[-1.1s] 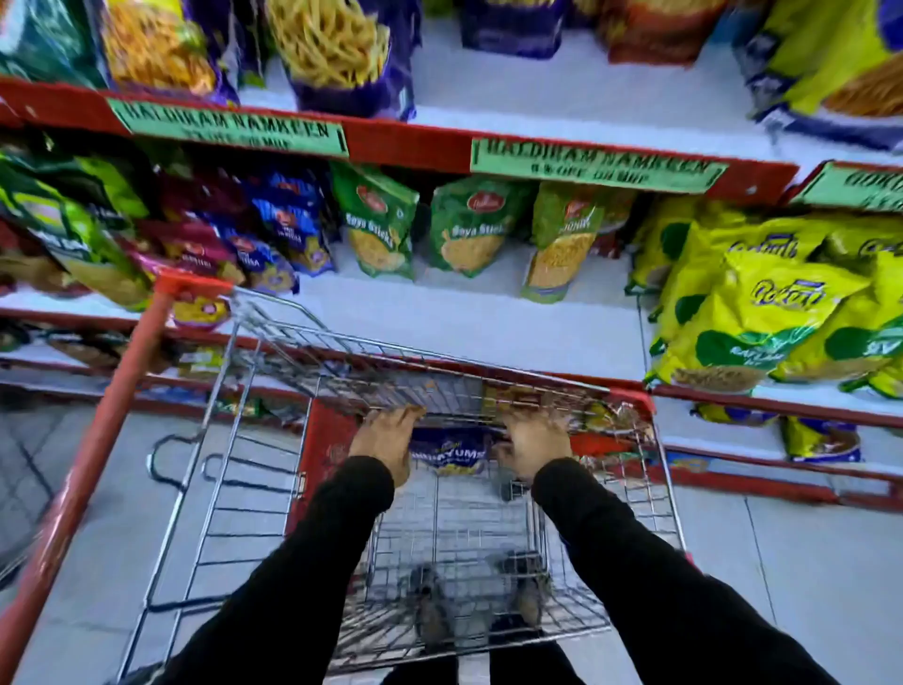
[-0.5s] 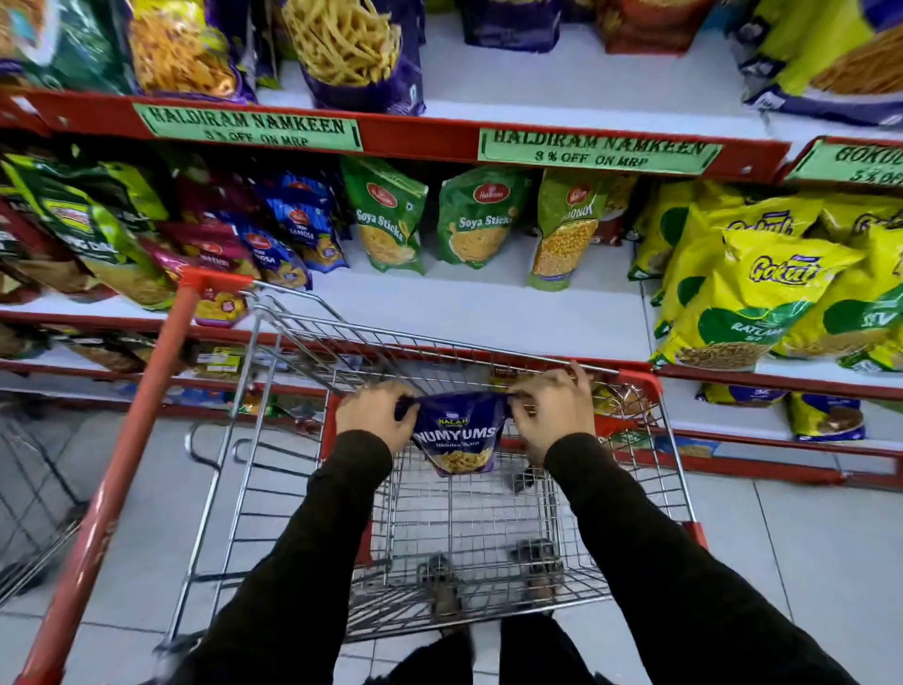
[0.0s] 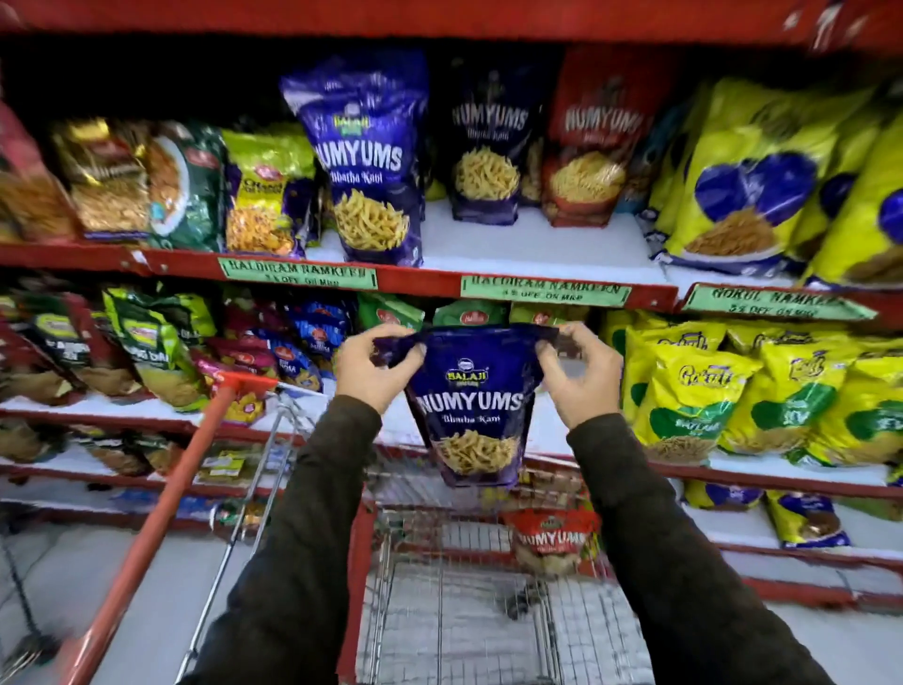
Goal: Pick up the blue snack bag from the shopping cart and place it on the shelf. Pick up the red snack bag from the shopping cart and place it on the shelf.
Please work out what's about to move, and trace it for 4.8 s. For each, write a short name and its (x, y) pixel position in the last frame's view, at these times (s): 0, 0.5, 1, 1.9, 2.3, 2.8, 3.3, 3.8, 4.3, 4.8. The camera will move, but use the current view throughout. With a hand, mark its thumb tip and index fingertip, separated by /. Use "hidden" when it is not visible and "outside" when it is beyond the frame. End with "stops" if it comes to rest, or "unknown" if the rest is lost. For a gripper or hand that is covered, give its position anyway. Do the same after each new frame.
blue Numyums snack bag: (473, 405) (528, 188) (513, 161) (498, 168) (491, 177) stops
red Numyums snack bag: (552, 541) (552, 541) (552, 541) (552, 541) (552, 541) (552, 541) (560, 521) (572, 514) (638, 414) (742, 187)
left hand: (421, 348)/(415, 347) (492, 75)/(477, 110) (471, 92)/(451, 118) (445, 186)/(460, 203) (436, 196)/(435, 210) (470, 332)/(482, 318) (502, 533)/(487, 516) (519, 503)/(509, 507) (539, 368)/(539, 362) (611, 138)/(605, 143)
right hand: (541, 339)/(546, 342) (616, 84)/(617, 85) (575, 92)/(573, 94) (539, 207)/(532, 209) (535, 218)/(525, 231) (583, 324)/(580, 313) (615, 537)/(596, 513) (618, 506)/(613, 500) (676, 379)/(686, 381) (780, 131)/(781, 130)

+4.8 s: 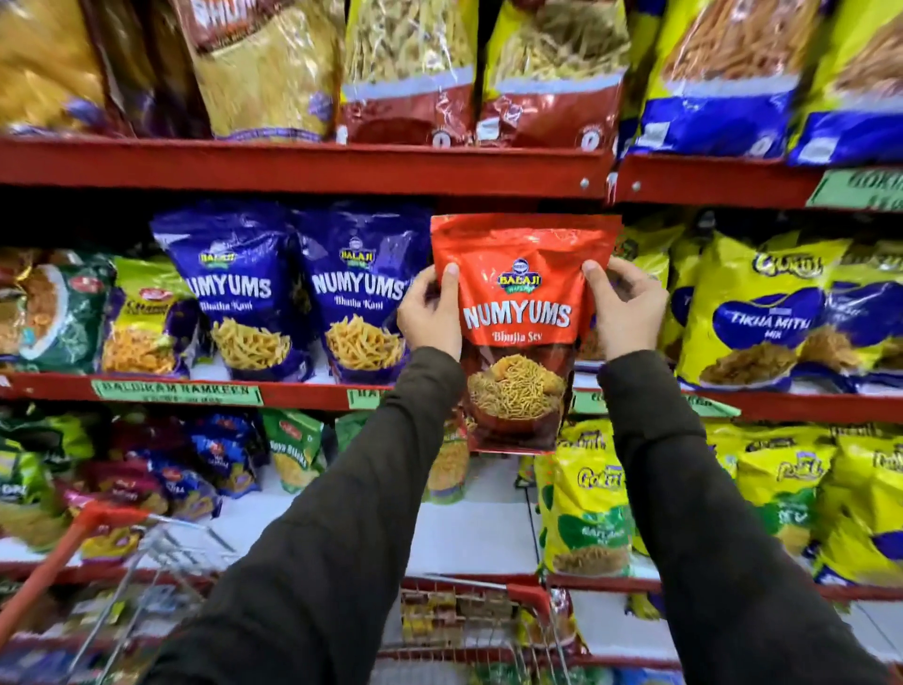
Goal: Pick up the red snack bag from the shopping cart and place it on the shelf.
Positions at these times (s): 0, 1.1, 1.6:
red Numyums snack bag: (516, 332) (510, 266) (506, 279)
left hand: (450, 270)/(451, 273) (456, 248)/(434, 256) (449, 306)/(446, 311)
right hand: (590, 266)/(592, 265) (533, 255)/(529, 265) (527, 305)/(517, 312)

